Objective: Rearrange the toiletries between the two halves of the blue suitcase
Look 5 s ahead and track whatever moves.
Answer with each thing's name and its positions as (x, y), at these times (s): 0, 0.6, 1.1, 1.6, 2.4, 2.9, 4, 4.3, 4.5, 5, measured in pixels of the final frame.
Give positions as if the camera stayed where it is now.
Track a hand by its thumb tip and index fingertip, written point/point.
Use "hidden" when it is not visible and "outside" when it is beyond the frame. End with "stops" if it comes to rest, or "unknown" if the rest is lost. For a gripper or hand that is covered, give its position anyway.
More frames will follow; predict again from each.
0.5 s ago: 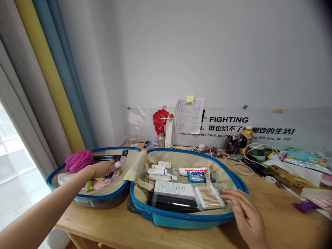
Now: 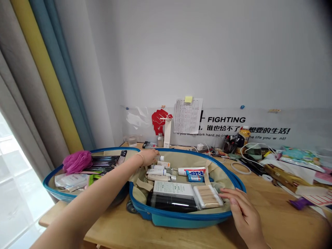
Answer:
small white-capped bottle: (160, 158) (165, 164) stops
left hand: (158, 162)/(158, 156) (162, 166)/(163, 162) (125, 155)/(125, 153) (117, 167)/(119, 162) (127, 168)/(124, 166) (176, 174)/(174, 169) (141, 164)/(140, 161) (101, 169)/(99, 166) (93, 174)/(92, 170) (95, 171)/(92, 167)

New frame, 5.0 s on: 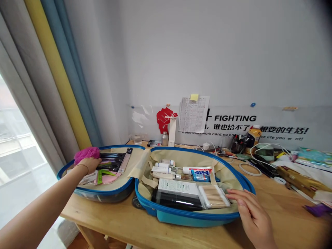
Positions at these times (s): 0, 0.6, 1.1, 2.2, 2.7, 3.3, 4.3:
green and pink slim packet: (101, 167) (171, 173) (173, 178) (169, 179) stops
green and pink slim packet: (108, 172) (108, 172) (108, 172) (106, 172) (175, 185) (172, 182) (165, 186)
green and pink slim packet: (99, 177) (99, 177) (99, 177) hidden hidden hidden (112, 163)
left hand: (103, 166)/(101, 163) (164, 169)/(166, 168) (167, 183)/(168, 175) (105, 170)/(101, 169) (166, 182)/(166, 181) (164, 186)/(163, 178) (116, 168)/(115, 165)

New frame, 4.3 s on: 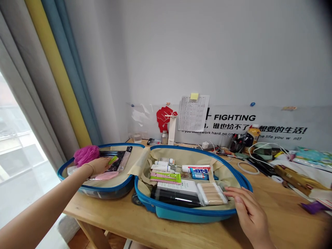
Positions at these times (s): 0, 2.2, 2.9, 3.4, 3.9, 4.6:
magenta bath pouf: (86, 154) (86, 154) (86, 154) (86, 154) (90, 154) (179, 152)
pink oval sponge: (106, 176) hidden (166, 187) stops
green and pink slim packet: (112, 161) (164, 176) stops

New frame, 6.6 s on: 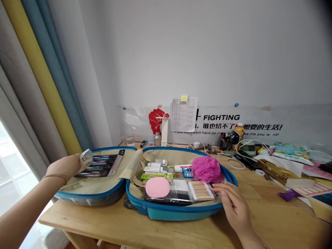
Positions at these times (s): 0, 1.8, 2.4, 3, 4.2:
white tissue packet: (85, 158) (191, 164) stops
black toothbrush multipack: (102, 165) (104, 165) (106, 158) (160, 160) (163, 175)
left hand: (83, 159)/(81, 162) (116, 164)/(116, 160) (105, 162)/(104, 156) (163, 169)/(178, 155) (102, 202)/(107, 188)
right hand: (221, 192)/(212, 191) (221, 192)/(212, 192) (221, 192)/(211, 192) (221, 192)/(211, 192) (205, 213)/(204, 202)

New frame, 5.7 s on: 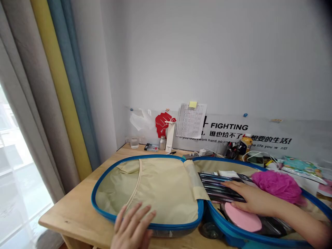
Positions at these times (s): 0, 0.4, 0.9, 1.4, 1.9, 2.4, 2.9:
white tissue packet: (229, 174) (229, 174) (229, 174) (229, 174) (229, 174) (240, 183) (235, 180)
black toothbrush multipack: (226, 187) (221, 180) (165, 155) (144, 175) stops
left hand: (149, 225)/(156, 213) (123, 220)/(130, 211) (123, 221)/(129, 215) (124, 222)/(130, 216) (125, 224)/(131, 216) stops
right hand: (232, 198)/(220, 183) (237, 181)/(222, 175) (165, 160)/(155, 150) (130, 192)/(129, 176) (161, 159)/(156, 151) (250, 200)/(242, 186) (236, 182)/(237, 176)

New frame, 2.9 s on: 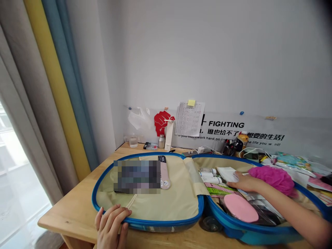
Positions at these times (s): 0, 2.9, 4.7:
pink oval sponge: (241, 207) (229, 166) (136, 173)
white tissue packet: (228, 175) (126, 190) (126, 190)
left hand: (124, 221)/(129, 212) (111, 217)/(117, 202) (112, 203)/(121, 195)
right hand: (229, 178)/(231, 172) (227, 165)/(215, 157) unknown

